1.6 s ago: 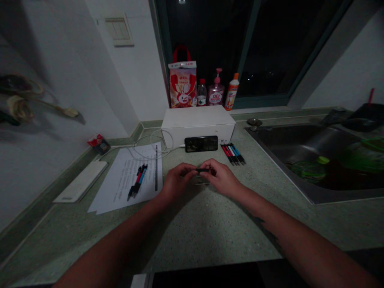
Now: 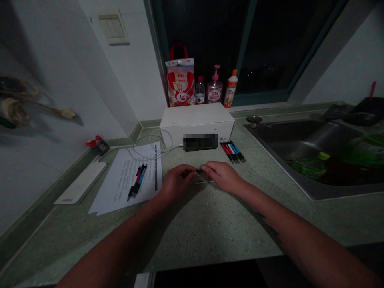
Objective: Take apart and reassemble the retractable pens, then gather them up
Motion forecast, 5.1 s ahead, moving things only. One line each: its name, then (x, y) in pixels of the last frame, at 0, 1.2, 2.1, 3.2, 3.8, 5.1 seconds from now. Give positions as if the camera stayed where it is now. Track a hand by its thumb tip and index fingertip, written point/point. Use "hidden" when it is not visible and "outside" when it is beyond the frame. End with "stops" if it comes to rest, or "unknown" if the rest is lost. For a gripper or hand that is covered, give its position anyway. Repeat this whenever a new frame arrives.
blue retractable pen: (203, 169) (203, 169) (201, 170) (201, 168) (199, 170) (214, 156)
black pen grip section: (200, 171) (208, 190) stops
thin white pen refill: (203, 182) (203, 182) (203, 182) (203, 182) (203, 182) (199, 159)
left hand: (195, 173)/(196, 173) (194, 181)/(196, 184) (196, 181)/(197, 185) (190, 171)/(192, 172) (190, 169)/(192, 170) (187, 165)/(193, 164)
right hand: (203, 168)/(205, 176) (216, 180)/(213, 183) (208, 181)/(207, 182) (207, 169)/(206, 169) (206, 171)/(203, 171) (214, 159)/(209, 152)

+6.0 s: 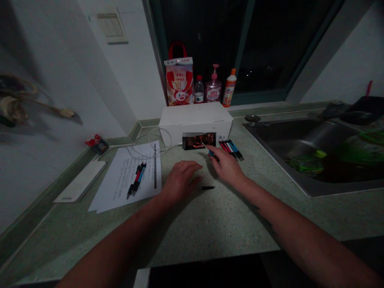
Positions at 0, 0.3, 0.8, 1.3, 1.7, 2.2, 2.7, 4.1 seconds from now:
blue retractable pen: (212, 154) (210, 158) (206, 160) (202, 163) (201, 167) (199, 169) stops
black pen grip section: (208, 188) (204, 181) (187, 163) (191, 165) (190, 169) (189, 169) hidden hidden
thin white pen refill: (206, 146) (201, 154) (198, 158) hidden hidden hidden hidden hidden
left hand: (199, 177)/(202, 168) (202, 182)/(204, 181) (187, 164)/(190, 160) (189, 167)/(194, 165) (191, 170)/(194, 169) (192, 170)/(194, 166) (190, 167)/(191, 168) (190, 167)/(190, 166)
right hand: (213, 157)/(205, 146) (213, 160)/(203, 154) (212, 161)/(201, 158) (207, 165)/(198, 161) (203, 169)/(198, 167) stops

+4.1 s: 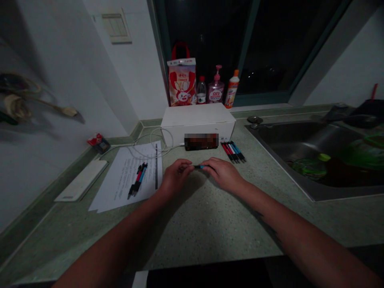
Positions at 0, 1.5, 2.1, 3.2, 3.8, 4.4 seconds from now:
blue retractable pen: (200, 167) (212, 162) (212, 161) (239, 151) stops
left hand: (192, 168)/(192, 167) (198, 176)/(199, 174) (197, 176)/(199, 174) (193, 175)/(195, 173) (163, 165)/(165, 162) (140, 183)/(140, 184)
right hand: (203, 168)/(200, 168) (208, 159)/(211, 143) (209, 159)/(211, 141) (243, 149)/(241, 147) (256, 150)/(255, 145) (267, 199)/(261, 188)

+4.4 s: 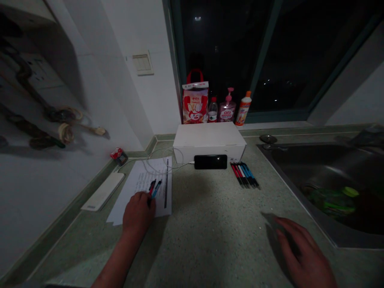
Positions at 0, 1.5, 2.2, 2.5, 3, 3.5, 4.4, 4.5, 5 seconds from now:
blue retractable pen: (156, 190) (215, 192) (215, 192) (218, 191) (214, 188) (224, 182) (212, 188) (215, 184) (215, 191)
black pen grip section: hidden hidden hidden hidden hidden (197, 187) (206, 206) stops
thin white pen refill: hidden hidden hidden hidden hidden (209, 184) (218, 206) stops
left hand: (151, 199)/(151, 199) (201, 190)/(203, 190) (200, 192)/(203, 191) (201, 191)/(203, 192) (199, 186)/(200, 194) (197, 188)/(201, 186) (206, 193)/(209, 194) (205, 192)/(207, 191) (205, 196)/(209, 196)
right hand: (278, 236)/(272, 222) (220, 187)/(222, 199) (218, 193)/(215, 192) (217, 194)/(214, 192) (215, 190)/(212, 189) (224, 183)/(221, 180) (214, 190)/(209, 187) (216, 188)/(212, 182) (218, 193)/(215, 190)

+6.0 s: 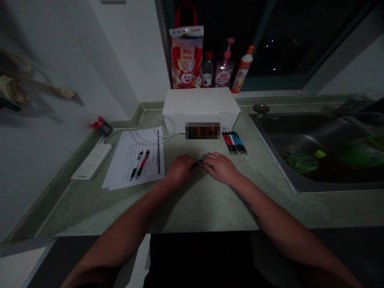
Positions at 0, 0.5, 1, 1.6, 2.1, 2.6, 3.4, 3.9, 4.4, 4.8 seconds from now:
black pen grip section: (195, 166) (191, 162) hidden hidden (202, 160) (201, 160) (204, 161) (203, 160) (205, 173) (204, 175)
left hand: (196, 167)/(199, 166) (191, 164)/(195, 162) (193, 167)/(196, 167) (192, 162)/(192, 161) (195, 162)/(196, 161) (193, 161)/(195, 162) (195, 162)/(196, 161) (195, 161)/(195, 160) (189, 165)/(193, 166) (188, 165)/(192, 162)
right hand: (203, 166)/(202, 166) (209, 160)/(207, 162) (212, 165)/(208, 167) (205, 167)/(203, 165) (205, 160)/(204, 161) (205, 161)/(205, 162) (202, 164)/(199, 157) (204, 161)/(201, 160) (202, 176)/(200, 173) (205, 168)/(205, 168)

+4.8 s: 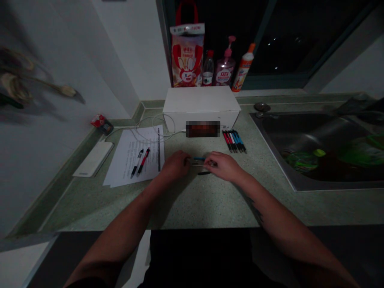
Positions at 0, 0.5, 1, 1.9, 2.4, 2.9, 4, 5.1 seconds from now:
black pen grip section: (204, 173) (205, 163) (205, 161) (204, 160) (203, 160) hidden (205, 172) (205, 172)
left hand: (188, 163)/(192, 160) (195, 161)/(196, 160) (197, 163)/(198, 162) (196, 160)/(196, 159) (196, 160)/(197, 160) (196, 162)/(198, 161) (191, 163)/(193, 165) (193, 165)/(194, 168)

